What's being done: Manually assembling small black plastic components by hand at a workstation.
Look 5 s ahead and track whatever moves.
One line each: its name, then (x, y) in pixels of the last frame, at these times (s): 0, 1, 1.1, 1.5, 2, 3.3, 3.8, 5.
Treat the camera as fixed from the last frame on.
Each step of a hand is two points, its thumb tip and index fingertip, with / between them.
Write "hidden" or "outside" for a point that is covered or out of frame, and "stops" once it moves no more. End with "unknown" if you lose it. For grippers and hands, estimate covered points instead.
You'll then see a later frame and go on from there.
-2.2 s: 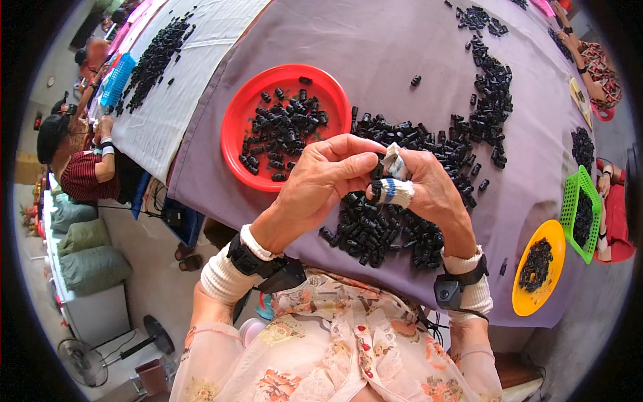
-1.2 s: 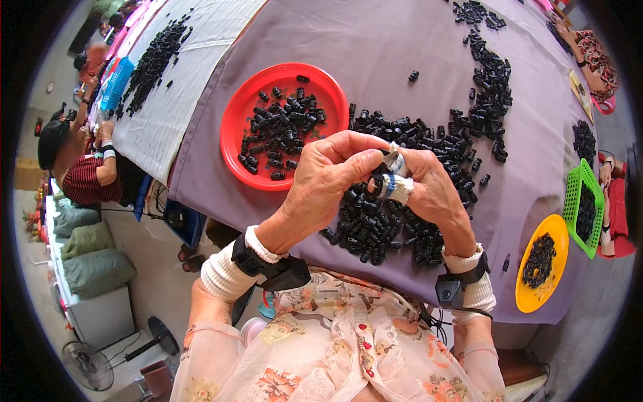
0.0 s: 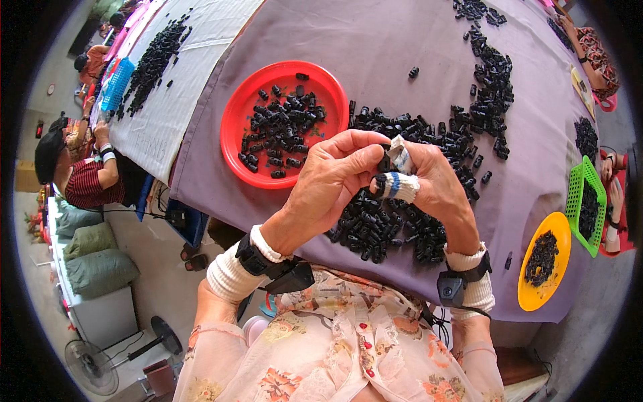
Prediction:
small black plastic cap: (385, 160) (385, 161) (385, 161) (384, 157) (377, 149) (375, 159) stops
left hand: (372, 147)/(383, 139) (371, 147)/(383, 139) (371, 149)/(383, 141) (371, 146)/(382, 139) (369, 152)/(376, 135) (359, 148)/(374, 137) (362, 148)/(374, 136) (357, 148)/(371, 137)
right hand: (374, 186)/(390, 172) (373, 184)/(388, 171) (373, 184)/(387, 172) (373, 180)/(386, 171) (375, 176)/(387, 161) (365, 183)/(382, 166) (363, 181)/(376, 168) (369, 179)/(383, 164)

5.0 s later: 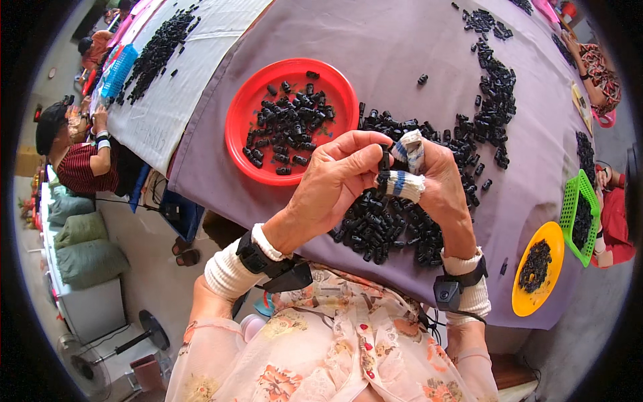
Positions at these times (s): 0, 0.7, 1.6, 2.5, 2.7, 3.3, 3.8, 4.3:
small black plastic cap: (385, 159) (371, 154) (316, 138) (373, 163) (372, 164) (274, 118) hidden hidden
left hand: (372, 148)/(385, 139) (366, 155)/(370, 142) (301, 126)/(321, 119) (361, 144)/(374, 142) (363, 145)/(375, 142) (272, 113)/(274, 105) (397, 161)/(388, 153) (385, 166)/(390, 151)
right hand: (380, 180)/(394, 166) (370, 178)/(383, 161) (380, 181)/(394, 171) (364, 186)/(376, 170) (365, 186)/(377, 173) (436, 154)/(436, 154) (441, 167)/(438, 168) (406, 172)/(406, 156)

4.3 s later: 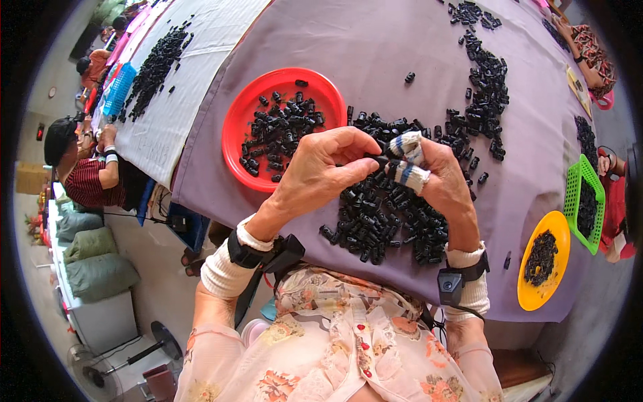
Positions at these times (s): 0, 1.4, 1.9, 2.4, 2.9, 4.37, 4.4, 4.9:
small black plastic cap: (380, 161) (370, 152) (371, 155) (367, 154) (366, 160) (371, 154) (371, 153) (364, 150)
left hand: (371, 166)/(375, 151) (361, 145)/(370, 134) (361, 146)/(370, 135) (352, 146)/(366, 134) (351, 146)/(371, 139) (354, 139)/(366, 135) (354, 138)/(367, 135) (346, 137)/(361, 132)
right hand: (393, 171)/(393, 155) (371, 171)/(379, 150) (373, 174)/(379, 153) (370, 176)/(375, 161) (364, 188)/(371, 168) (372, 170)/(380, 149) (374, 169)/(381, 149) (371, 171)/(381, 161)

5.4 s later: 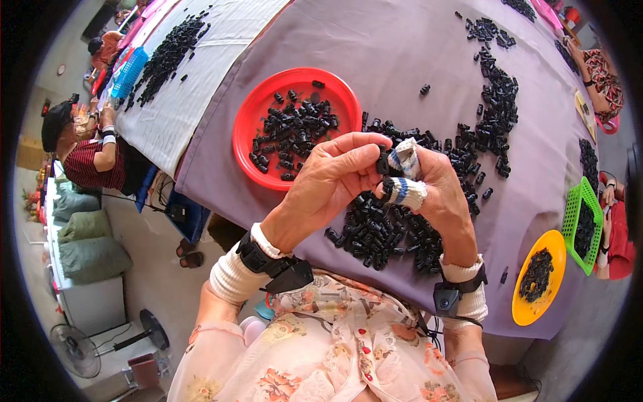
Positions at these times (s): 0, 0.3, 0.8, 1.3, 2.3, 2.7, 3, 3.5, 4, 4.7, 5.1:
small black plastic cap: (383, 161) (386, 167) (387, 170) (388, 170) (387, 171) (386, 172) (387, 175) (387, 174) (390, 166) (383, 168) (387, 177)
left hand: (366, 146)/(385, 138) (370, 151)/(389, 145) (372, 155)/(389, 146) (374, 156)/(389, 150) unknown
right hand: (376, 186)/(392, 172) (377, 193)/(392, 173) (377, 194)/(384, 175) (378, 190)/(384, 175) (375, 194)/(387, 176) (375, 195)/(386, 178) (374, 197)/(385, 182) (373, 197)/(385, 179) (387, 187)/(396, 171) (388, 193)/(398, 177) (379, 198)/(387, 178)

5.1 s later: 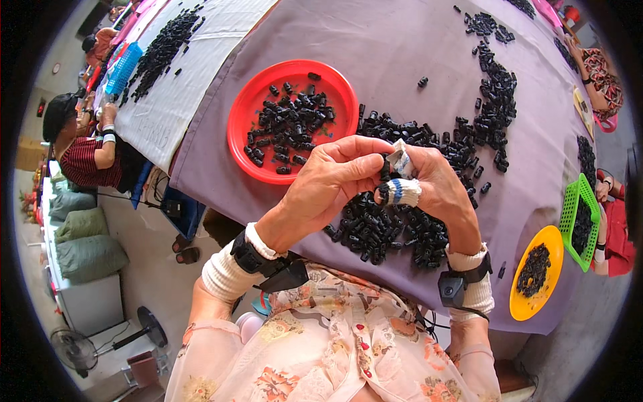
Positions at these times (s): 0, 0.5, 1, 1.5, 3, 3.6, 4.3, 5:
small black plastic cap: (385, 170) (387, 171) (390, 171) (386, 173) (376, 156) (379, 160) (306, 140) hidden
left hand: (371, 158)/(386, 145) (375, 157)/(388, 150) (377, 157)/(390, 149) (374, 157)/(389, 151) (374, 160)/(381, 145) (365, 156)/(375, 143) (298, 135)/(300, 128) (403, 171)/(398, 162)
right hand: (376, 192)/(384, 171) (375, 194)/(382, 176) (375, 194)/(387, 179) (374, 197)/(385, 176) (376, 184)/(390, 164) (385, 178)/(393, 163) (425, 160)/(430, 150) (441, 173)/(447, 173)

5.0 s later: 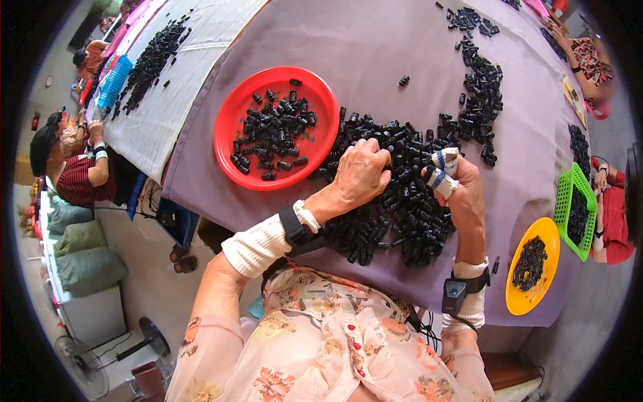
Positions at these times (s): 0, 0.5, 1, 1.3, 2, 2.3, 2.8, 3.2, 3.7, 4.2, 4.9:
small black plastic cap: hidden (351, 145) (345, 145) (348, 151) (349, 160) (349, 162) (353, 156) (353, 156) (351, 163) (360, 172) (361, 175)
left hand: (387, 171)/(382, 162) (334, 131)/(352, 131) (324, 129)/(339, 131) (330, 133)/(344, 132) (334, 141)/(349, 139) (338, 142)/(351, 140) (338, 140)/(351, 138) (335, 142)/(346, 140) (345, 171)/(358, 147) (346, 166)/(361, 150) (347, 164)/(362, 155)
right hand: (424, 171)/(430, 170) (370, 167)/(381, 159) (345, 170)/(360, 160) (341, 176)/(354, 162) (341, 177)/(354, 165) (342, 175)/(357, 168) (345, 176)/(361, 171) (362, 173)/(367, 158) (371, 174)/(381, 159) (355, 195)/(366, 176) (354, 194)/(362, 180)

